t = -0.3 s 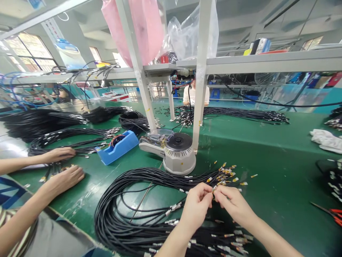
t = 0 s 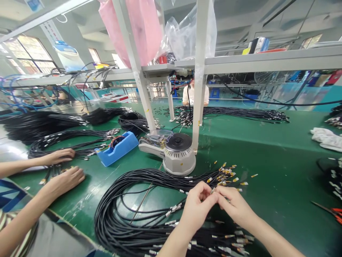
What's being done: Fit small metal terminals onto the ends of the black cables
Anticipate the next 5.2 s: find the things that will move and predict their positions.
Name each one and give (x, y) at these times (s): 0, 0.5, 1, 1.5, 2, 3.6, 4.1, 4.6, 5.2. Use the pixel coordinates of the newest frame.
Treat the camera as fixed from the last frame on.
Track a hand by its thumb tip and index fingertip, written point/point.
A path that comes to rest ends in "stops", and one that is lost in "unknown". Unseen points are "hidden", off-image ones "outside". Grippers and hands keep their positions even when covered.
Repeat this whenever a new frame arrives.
yellow tape piece: (214, 191) (205, 186) (207, 186) (208, 186) (209, 190) hidden hidden hidden hidden
yellow tape piece: hidden hidden hidden hidden hidden (161, 149) (160, 147) (168, 181) (200, 183)
black cable with metal terminal: (212, 191) (203, 186) (205, 188) (206, 188) (208, 192) hidden hidden hidden hidden
left hand: (216, 194)/(212, 198) (210, 189)/(203, 186) (209, 188)/(206, 193) (209, 187)/(207, 195) (210, 189)/(210, 199) unknown
right hand: (212, 191)/(220, 205) (213, 185)/(209, 184) (210, 184)/(209, 191) (211, 182)/(209, 188) (210, 188)/(209, 193) (165, 153)/(166, 155) (162, 144)/(159, 147) (169, 181)/(175, 197) (202, 183)/(208, 195)

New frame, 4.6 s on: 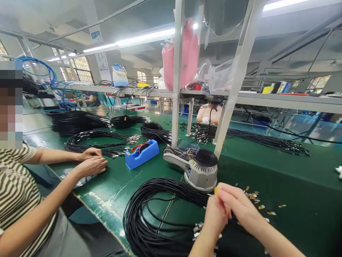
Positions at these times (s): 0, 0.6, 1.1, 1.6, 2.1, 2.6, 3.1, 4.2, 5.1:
yellow tape piece: (216, 191) (232, 202) (230, 200) (233, 200) (225, 196) (228, 198) (230, 197) (236, 206) hidden
black cable with metal terminal: hidden (230, 203) (229, 202) (231, 201) (223, 197) (226, 199) (228, 199) (234, 208) hidden
left hand: (228, 199)/(231, 208) (231, 206)/(232, 205) (230, 205)/(231, 205) (232, 201)/(231, 206) (223, 192)/(223, 199) (227, 199)/(224, 201) (230, 198)/(230, 206) (238, 209)/(237, 217) (226, 200)/(225, 197)
right hand: (216, 190)/(221, 207) (233, 201)/(240, 216) (232, 201)/(238, 216) (232, 201)/(237, 215) (234, 195)/(230, 200) (232, 197)/(231, 202) (231, 196)/(231, 206) (235, 200)/(235, 210) (264, 215)/(261, 218)

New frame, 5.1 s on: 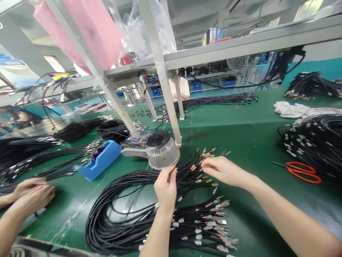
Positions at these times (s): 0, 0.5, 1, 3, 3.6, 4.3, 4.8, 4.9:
yellow tape piece: hidden hidden hidden (154, 178) (193, 173) stops
black cable with metal terminal: (174, 168) hidden hidden hidden (192, 173) stops
left hand: (176, 171)/(177, 168) (202, 188)/(202, 191) unknown
right hand: (205, 169)/(203, 173) outside outside (153, 176)/(162, 186) (191, 172)/(202, 182) stops

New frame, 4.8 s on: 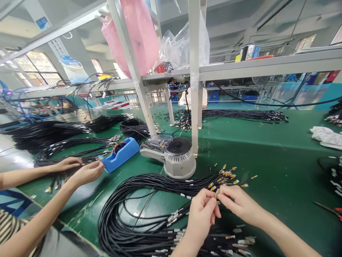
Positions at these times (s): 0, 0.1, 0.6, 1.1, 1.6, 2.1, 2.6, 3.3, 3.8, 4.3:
yellow tape piece: (217, 194) (217, 194) (216, 195) (215, 197) (209, 195) (212, 194) (213, 194) (212, 193) (217, 199) (217, 202)
black cable with metal terminal: (216, 196) (216, 196) (215, 197) (214, 198) (208, 196) (211, 196) (213, 195) (212, 196) (216, 201) (216, 203)
left hand: (216, 196)/(217, 199) (216, 196)/(216, 199) (215, 197)/(216, 199) (218, 199)/(215, 204) (208, 193)/(208, 206) (216, 196)/(208, 199) (216, 196)/(213, 203) (213, 194)/(215, 203) (220, 200)/(212, 204) (216, 202)/(217, 211)
right hand: (217, 193)/(228, 205) (218, 193)/(229, 206) (217, 194)/(226, 206) (215, 196)/(221, 206) (217, 193)/(217, 195) (214, 192)/(216, 198) (214, 190)/(216, 197) (219, 187)/(214, 182) (220, 193)/(224, 200) (217, 194)/(222, 205)

